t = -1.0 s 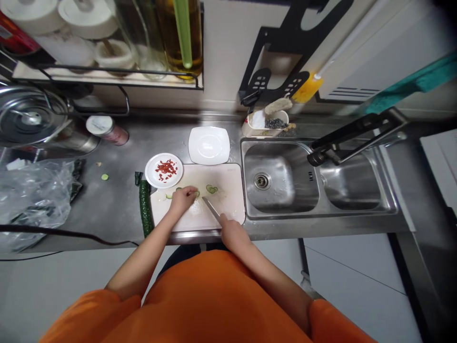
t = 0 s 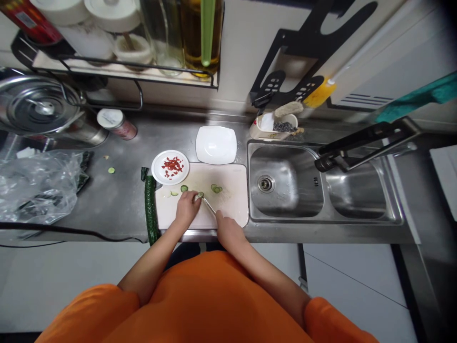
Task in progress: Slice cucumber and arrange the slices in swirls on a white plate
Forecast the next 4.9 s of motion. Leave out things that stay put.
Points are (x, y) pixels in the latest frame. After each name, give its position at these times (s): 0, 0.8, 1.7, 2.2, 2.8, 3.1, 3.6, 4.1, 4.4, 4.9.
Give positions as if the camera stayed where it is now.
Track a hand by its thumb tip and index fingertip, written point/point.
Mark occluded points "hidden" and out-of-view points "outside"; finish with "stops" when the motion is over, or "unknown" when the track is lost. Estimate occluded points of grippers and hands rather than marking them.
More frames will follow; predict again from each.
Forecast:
thin cucumber slice: (201, 195) (201, 195) (184, 188) stops
thin cucumber slice: hidden hidden hidden (217, 190) (207, 190) (200, 195) stops
left hand: (199, 198)/(199, 194) (198, 198)/(199, 194) (184, 188)/(182, 188) (216, 191)/(220, 189) (207, 192)/(208, 193) (200, 194)/(205, 191) (199, 196)/(200, 194) stops
right hand: (224, 223)/(218, 218) (222, 223)/(215, 219) (232, 232)/(224, 225) (232, 233)/(224, 225) (233, 233)/(225, 225) (231, 230)/(225, 223) (230, 227)/(222, 220) (225, 224)/(218, 219) stops

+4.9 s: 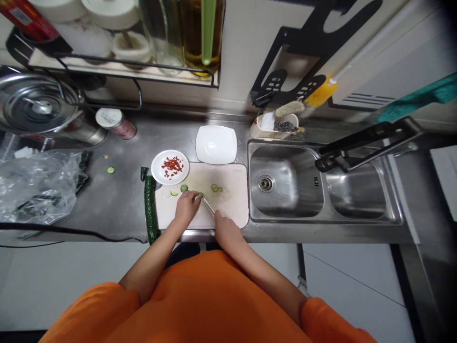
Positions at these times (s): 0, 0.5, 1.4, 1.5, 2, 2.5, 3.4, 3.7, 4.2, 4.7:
kitchen knife with black handle: (211, 210) (217, 216) (218, 216) (218, 216) (218, 215) (218, 215) (214, 210) stops
thin cucumber slice: (201, 195) (200, 197) (184, 188) stops
thin cucumber slice: hidden hidden hidden hidden (216, 190) (205, 191) (199, 197) (201, 197) stops
left hand: (199, 197)/(200, 195) (199, 197)/(198, 198) (212, 190)/(216, 187) (214, 190)/(218, 188) (214, 190)/(217, 189) (205, 190)/(206, 189) (198, 198)/(200, 194) (200, 199)/(202, 194) stops
right hand: (223, 224)/(217, 220) (230, 233)/(224, 227) (234, 234)/(226, 227) (234, 234)/(226, 227) (235, 233)/(226, 227) (235, 235)/(226, 227) (228, 227)/(221, 219) (230, 226)/(223, 219) stops

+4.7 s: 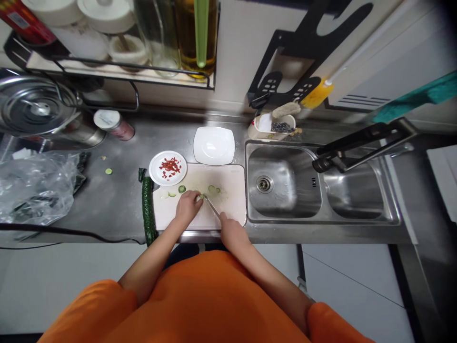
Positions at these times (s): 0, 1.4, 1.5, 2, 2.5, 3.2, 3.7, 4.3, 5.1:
kitchen knife with black handle: (215, 211) (212, 213) (213, 213) (216, 214) (221, 216) (226, 215) (222, 214) (218, 212) (241, 196)
thin cucumber slice: (201, 197) (201, 197) (202, 198) (182, 189) stops
leftover cucumber slice pieces: (217, 190) (217, 190) (217, 190) (217, 190) (217, 190) (217, 190) (187, 192) (164, 195) (162, 196)
left hand: (200, 199)/(200, 195) (200, 198)/(200, 196) (201, 198)/(201, 198) (180, 189)/(180, 188) (208, 186)/(211, 187) (216, 189)/(219, 191) (186, 193)/(186, 194) (166, 197)/(167, 197) (176, 199)/(178, 195)
right hand: (229, 227)/(222, 221) (227, 229)/(220, 225) (231, 233)/(223, 227) (233, 234)/(224, 226) (232, 234)/(224, 226) (233, 233)/(225, 227) (232, 233)/(225, 226) (233, 231)/(227, 225) (238, 217)/(239, 202)

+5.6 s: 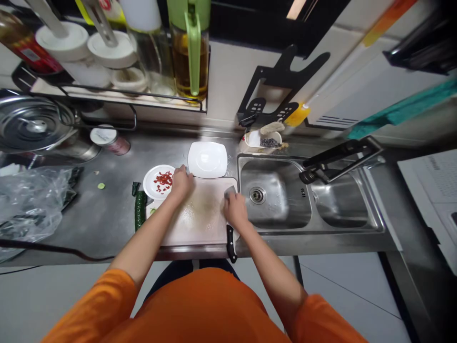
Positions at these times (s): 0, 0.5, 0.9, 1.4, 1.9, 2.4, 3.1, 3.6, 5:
white square plate: (208, 160) (209, 158) (209, 172) (206, 199) stops
thin cucumber slice: (176, 203) (176, 203) (176, 203) (176, 203) (176, 203) (176, 202) (196, 204) (200, 201) (204, 182)
left hand: (190, 175)/(186, 169) (191, 169)/(190, 166) (190, 185)/(190, 183) (184, 213)/(186, 208) (183, 212)/(183, 209) (176, 204)/(177, 203) (195, 204)/(192, 204) (197, 195)/(197, 202) (200, 180)/(203, 178)
right hand: (228, 199)/(229, 195) (228, 171)/(226, 169) (232, 184)/(229, 183) (228, 212)/(226, 206) (226, 211)/(229, 202) (225, 212)/(225, 203) (202, 200)/(199, 200) (205, 199)/(203, 202) (209, 185)/(206, 186)

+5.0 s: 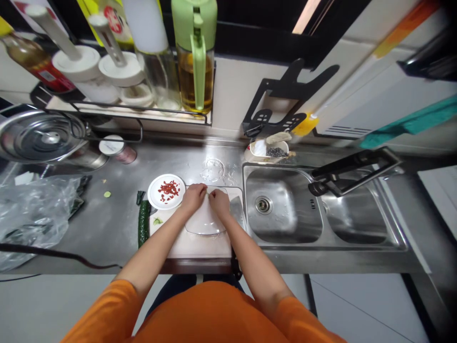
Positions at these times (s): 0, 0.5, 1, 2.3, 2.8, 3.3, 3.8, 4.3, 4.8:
thin cucumber slice: hidden hidden hidden (179, 212) (179, 214) (182, 218) (198, 216) (202, 215) (207, 209)
left hand: (204, 190)/(207, 188) (205, 189)/(208, 187) (204, 189)/(207, 187) (177, 215)/(177, 213) (178, 217)/(176, 215) (182, 219)/(180, 219) (198, 216)/(195, 215) (203, 214)/(205, 215) (204, 210)/(205, 206)

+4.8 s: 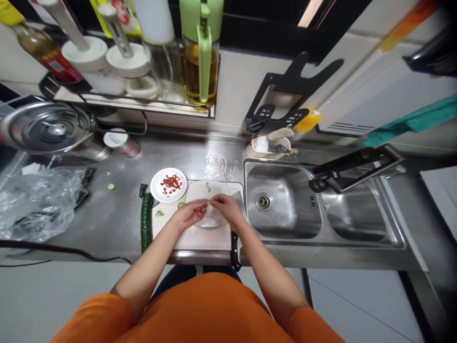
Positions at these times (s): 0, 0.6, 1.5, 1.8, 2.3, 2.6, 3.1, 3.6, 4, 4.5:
thin cucumber slice: (181, 205) (181, 205) (181, 205) (181, 205) (181, 205) (181, 205) (181, 205) (181, 205) (181, 205) (189, 209)
thin cucumber slice: (208, 202) (208, 189) stops
left hand: (205, 203)/(207, 200) (207, 191)/(205, 189) (204, 188)/(205, 186) (204, 188)/(206, 186) (203, 188)/(205, 188) (204, 188)/(206, 189) (196, 187)/(199, 187) (176, 208)/(177, 204) (179, 207)/(180, 203) (189, 209)/(187, 210)
right hand: (211, 201)/(211, 203) (213, 190)/(213, 192) (214, 186)/(213, 188) (214, 185)/(213, 187) (214, 184)/(213, 186) (214, 184)/(213, 187) (220, 188)/(217, 190) (215, 214)/(211, 216) (212, 220)/(209, 222) (208, 214)/(205, 214)

